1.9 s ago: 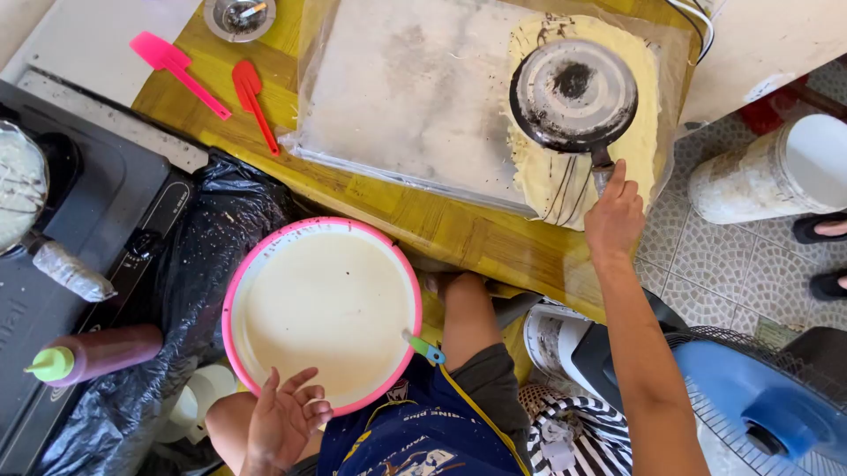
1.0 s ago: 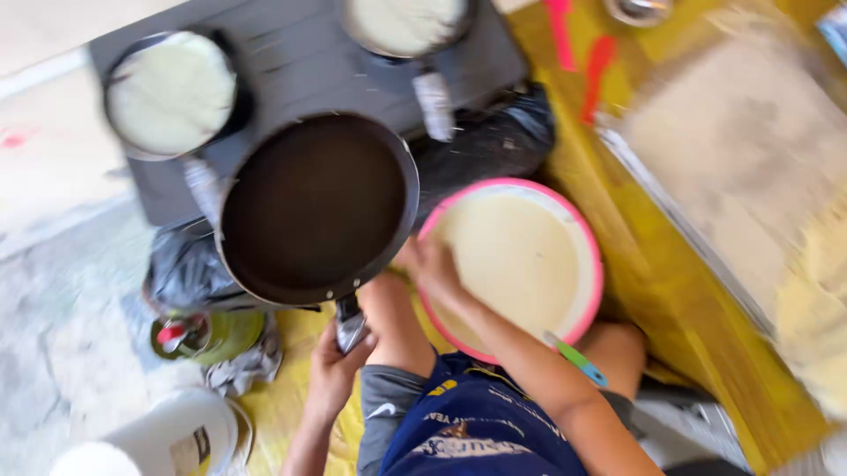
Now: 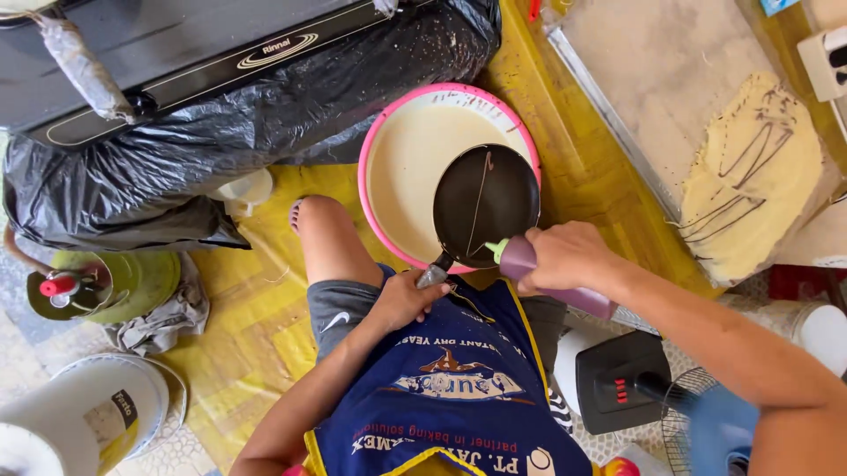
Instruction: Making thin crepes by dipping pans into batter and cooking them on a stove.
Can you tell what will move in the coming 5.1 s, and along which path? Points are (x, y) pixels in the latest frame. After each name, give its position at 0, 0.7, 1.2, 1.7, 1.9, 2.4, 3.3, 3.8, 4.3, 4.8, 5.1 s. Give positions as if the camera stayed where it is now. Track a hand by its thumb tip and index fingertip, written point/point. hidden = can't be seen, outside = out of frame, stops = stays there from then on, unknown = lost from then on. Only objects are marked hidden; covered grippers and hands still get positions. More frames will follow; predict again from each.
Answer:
small black crepe pan with wrapped handle: (486, 206) (173, 134) (379, 174) (439, 173) (444, 164) (449, 144) (518, 156) (535, 183) (554, 181) (503, 167) (476, 170)
purple squeeze bottle with green cap: (556, 275) (376, 78) (332, 63) stops
ladle with green handle: hidden hidden hidden (547, 205) (563, 212) (520, 178) (533, 187) (572, 185) (582, 193) (536, 229) (507, 244)
left hand: (449, 291)/(437, 290) (259, 285)/(253, 294) (354, 295)/(340, 299) (381, 252)/(354, 247) (376, 234)/(350, 228) (411, 207)/(396, 221) (463, 220)/(455, 242) (453, 257)/(437, 264) (468, 268)/(454, 271) (403, 236)/(383, 233) (385, 229)/(371, 219)
right hand: (517, 291)/(532, 247) (353, 102)/(391, 47) (498, 243)/(494, 244) (584, 231)/(582, 227) (614, 243)/(616, 226) (582, 244)/(581, 213) (592, 256)/(592, 227) (601, 256)/(619, 229) (611, 271)/(629, 247) (569, 275)/(571, 257) (531, 278)/(523, 260)

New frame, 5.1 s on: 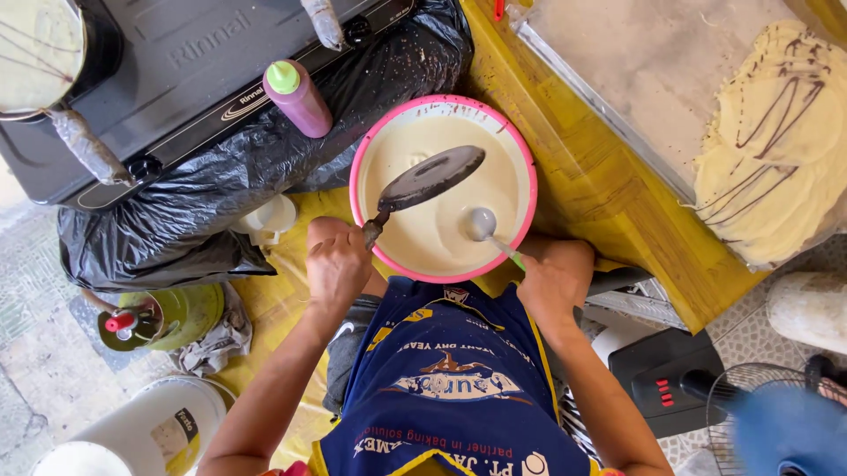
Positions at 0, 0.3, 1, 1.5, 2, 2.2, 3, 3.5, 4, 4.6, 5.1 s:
small black crepe pan with wrapped handle: (431, 178) (434, 177) (429, 165) (127, 12) (17, 33) (65, 74) (19, 42) (36, 50) stops
small black crepe pan with wrapped handle: (37, 56) (37, 56) (37, 56) outside (549, 90) (743, 143) (486, 123) (347, 112) (198, 209) (400, 215) (442, 204)
purple squeeze bottle with green cap: (298, 99) (298, 99) (298, 99) (298, 99) (298, 99) (298, 99) (298, 99) (298, 99) (298, 99) (472, 257) (530, 244)
ladle with green handle: (500, 243) (501, 253) (509, 258) (515, 262) stops
left hand: (366, 243)/(353, 235) (357, 229)/(355, 224) (413, 262)/(397, 266) (177, 153)/(196, 170) (83, 113)/(93, 137) (52, 119)/(89, 130) (43, 122)/(105, 143) (425, 280)/(397, 244) (301, 339)/(290, 330) (379, 310)/(375, 334) (413, 299)/(405, 319)
right hand: (528, 275)/(520, 257) (520, 280)/(513, 256) (137, 156)/(170, 143) outside/(138, 8) (602, 241)/(562, 215) (685, 262)/(679, 252) unknown

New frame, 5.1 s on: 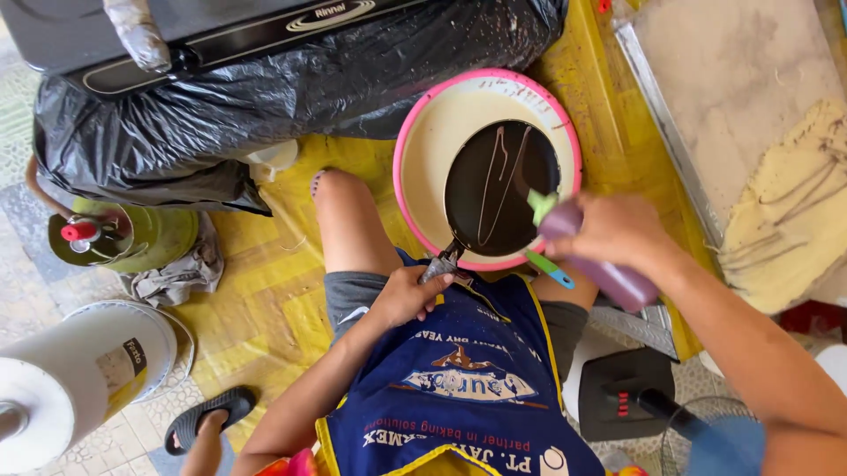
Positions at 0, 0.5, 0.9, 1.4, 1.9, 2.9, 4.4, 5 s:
small black crepe pan with wrapped handle: (500, 188) (140, 76) (165, 124) (479, 82) (617, 398) (413, 121) (490, 147) (486, 139)
purple squeeze bottle with green cap: (596, 253) (417, 47) (380, 13) stops
ladle with green handle: (545, 266) (545, 266) (545, 266) (545, 266) (545, 266) (545, 266) (569, 196) (599, 141)
red spatula: (605, 7) (605, 7) outside (665, 3) (586, 444) outside outside outside
left hand: (450, 278)/(436, 296) (286, 256)/(303, 275) (277, 255)/(292, 282) (446, 213)/(434, 239) (560, 384)/(539, 379) (401, 244)/(391, 271) (433, 206)/(419, 227) (432, 223)/(441, 248)
right hand: (542, 257)/(574, 223) (397, 67)/(433, 9) (595, 2)/outside (659, 24)/(668, 2) (573, 461)/(573, 456) (579, 39)/(588, 8) (609, 255)/(614, 225) (636, 225)/(641, 195)

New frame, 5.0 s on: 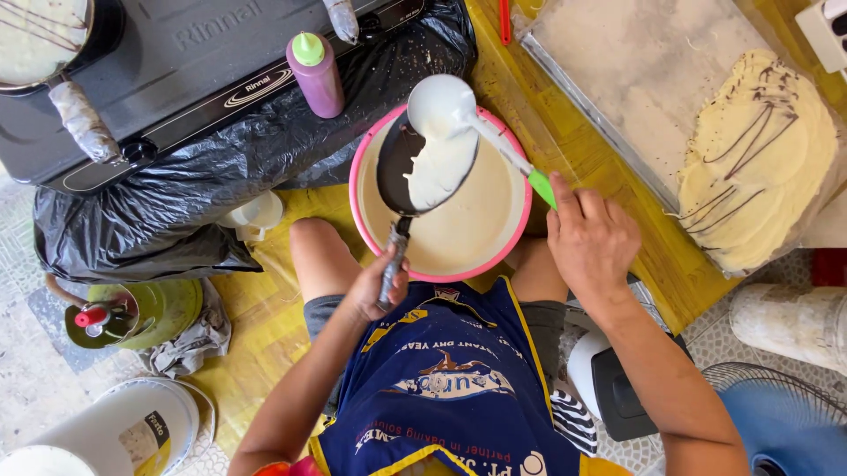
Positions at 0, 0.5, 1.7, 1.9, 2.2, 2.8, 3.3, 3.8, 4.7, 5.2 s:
small black crepe pan with wrapped handle: (426, 161) (473, 157) (526, 197) (523, 191) (496, 166) (471, 152) (440, 122) (452, 158) (420, 33) outside
small black crepe pan with wrapped handle: (340, 19) (340, 19) (340, 19) (340, 19) (340, 19) (340, 19) (340, 19) (340, 19) outside (627, 63)
ladle with green handle: (496, 140) (501, 182) (564, 181) (582, 183) (596, 217) (609, 198) (495, 245) (483, 254) (505, 268) (505, 268)
left hand: (393, 246)/(409, 267) (429, 233)/(432, 259) (454, 277)/(445, 288) (453, 272)/(444, 284) (439, 259)/(427, 273) (420, 251)/(407, 261) (406, 252)/(400, 255) (421, 250)/(424, 265) (412, 116)/(409, 139) outside
right hand: (563, 207)/(554, 179) (569, 247)/(562, 219) (607, 251)/(617, 234) (620, 260)/(635, 243) (656, 292)/(653, 280) (632, 272)/(653, 254) (522, 272)/(518, 259) (496, 271)/(496, 262) outside (647, 206)/(615, 185)

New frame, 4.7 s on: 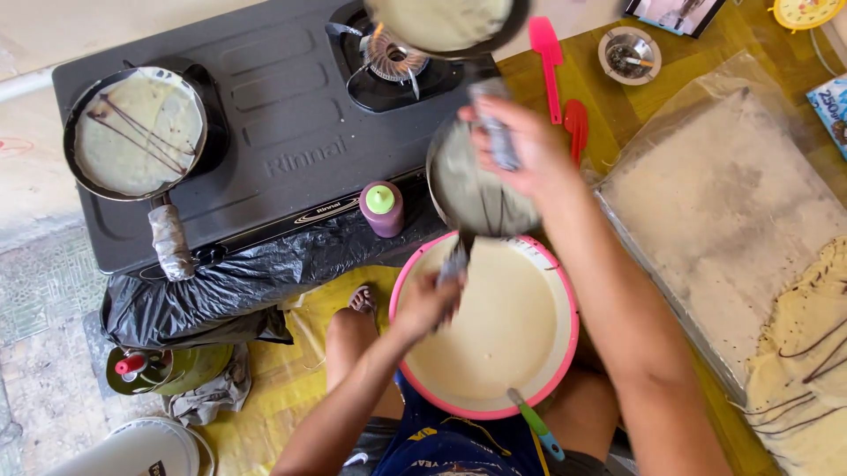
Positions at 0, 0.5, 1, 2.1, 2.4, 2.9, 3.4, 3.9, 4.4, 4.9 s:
small black crepe pan with wrapped handle: (484, 178) (425, 56) (438, 193) stops
small black crepe pan with wrapped handle: (443, 19) (690, 276) outside (154, 296) (260, 313) (414, 338) (533, 377) (426, 286) (214, 304) (451, 335)
purple squeeze bottle with green cap: (383, 209) (383, 209) (383, 209) (383, 209) (388, 216) (533, 361) outside (557, 334) (358, 223) (358, 223)
ladle with green handle: (531, 418) (531, 418) (531, 418) (531, 418) (531, 418) (531, 418) (531, 418) (531, 418) (534, 403) (538, 388)
left hand: (463, 274)/(455, 294) (433, 123)/(444, 143) (478, 327)/(511, 361) (258, 442)/(259, 443) (293, 441)/(294, 453) (394, 437)/(383, 457) (477, 455)/(462, 462) (399, 419)/(393, 419) (287, 449)/(290, 442) (406, 414)/(381, 430)
right hand: (483, 104)/(476, 113) (705, 433)/(669, 386) outside (378, 264)/(426, 221) (374, 230)/(404, 187) (504, 364)/(536, 322) (554, 471)/(590, 437) (524, 334)/(564, 298) (364, 266)/(403, 211) (553, 397)/(550, 398)

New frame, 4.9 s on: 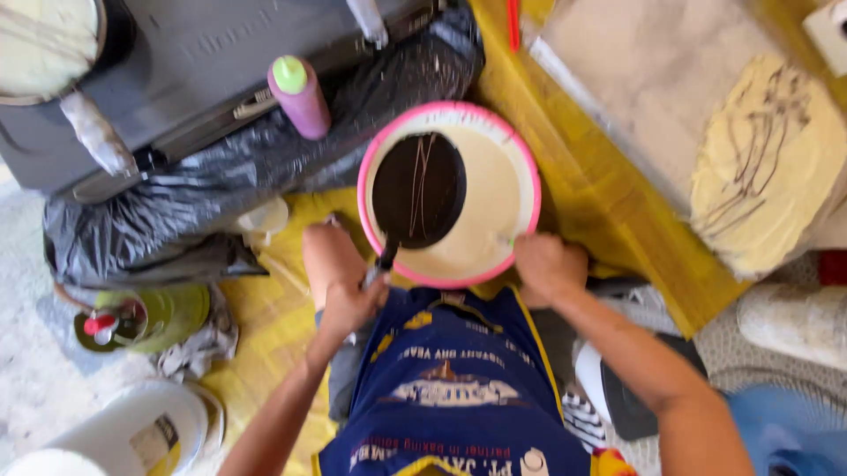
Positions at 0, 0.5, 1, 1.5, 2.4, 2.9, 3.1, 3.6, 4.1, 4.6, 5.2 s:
small black crepe pan with wrapped handle: (40, 42) (40, 42) (40, 42) (40, 42) (40, 42) (40, 42) (40, 42) (40, 42) (40, 42) (40, 42) outside
small black crepe pan with wrapped handle: (418, 190) (430, 160) (420, 145) (431, 145) (490, 175) (493, 185) (449, 174) (473, 177) (467, 181) (460, 175) (415, 98)
ladle with green handle: (510, 241) (545, 206) (507, 178) (505, 165) (555, 180) (557, 174) (552, 201) (518, 244) (505, 261) hidden hidden
left hand: (390, 275)/(370, 299) (384, 238)/(360, 240) (390, 214)/(385, 237) (414, 246)/(425, 262) (433, 259)/(422, 274) (435, 260)/(425, 276) (410, 255)/(393, 270) (398, 255)/(375, 252) (394, 241)/(385, 238) (390, 249)/(390, 252) (377, 227)/(377, 246)
right hand: (525, 247)/(522, 249) (594, 239)/(595, 219) (565, 226)/(557, 199) (576, 223)/(564, 197) (582, 244)/(597, 219) (585, 240)/(604, 215) (582, 255)/(594, 237) (543, 281)/(540, 267) (522, 278)/(515, 268) (406, 250)/(404, 244) (38, 36)/(41, 55)

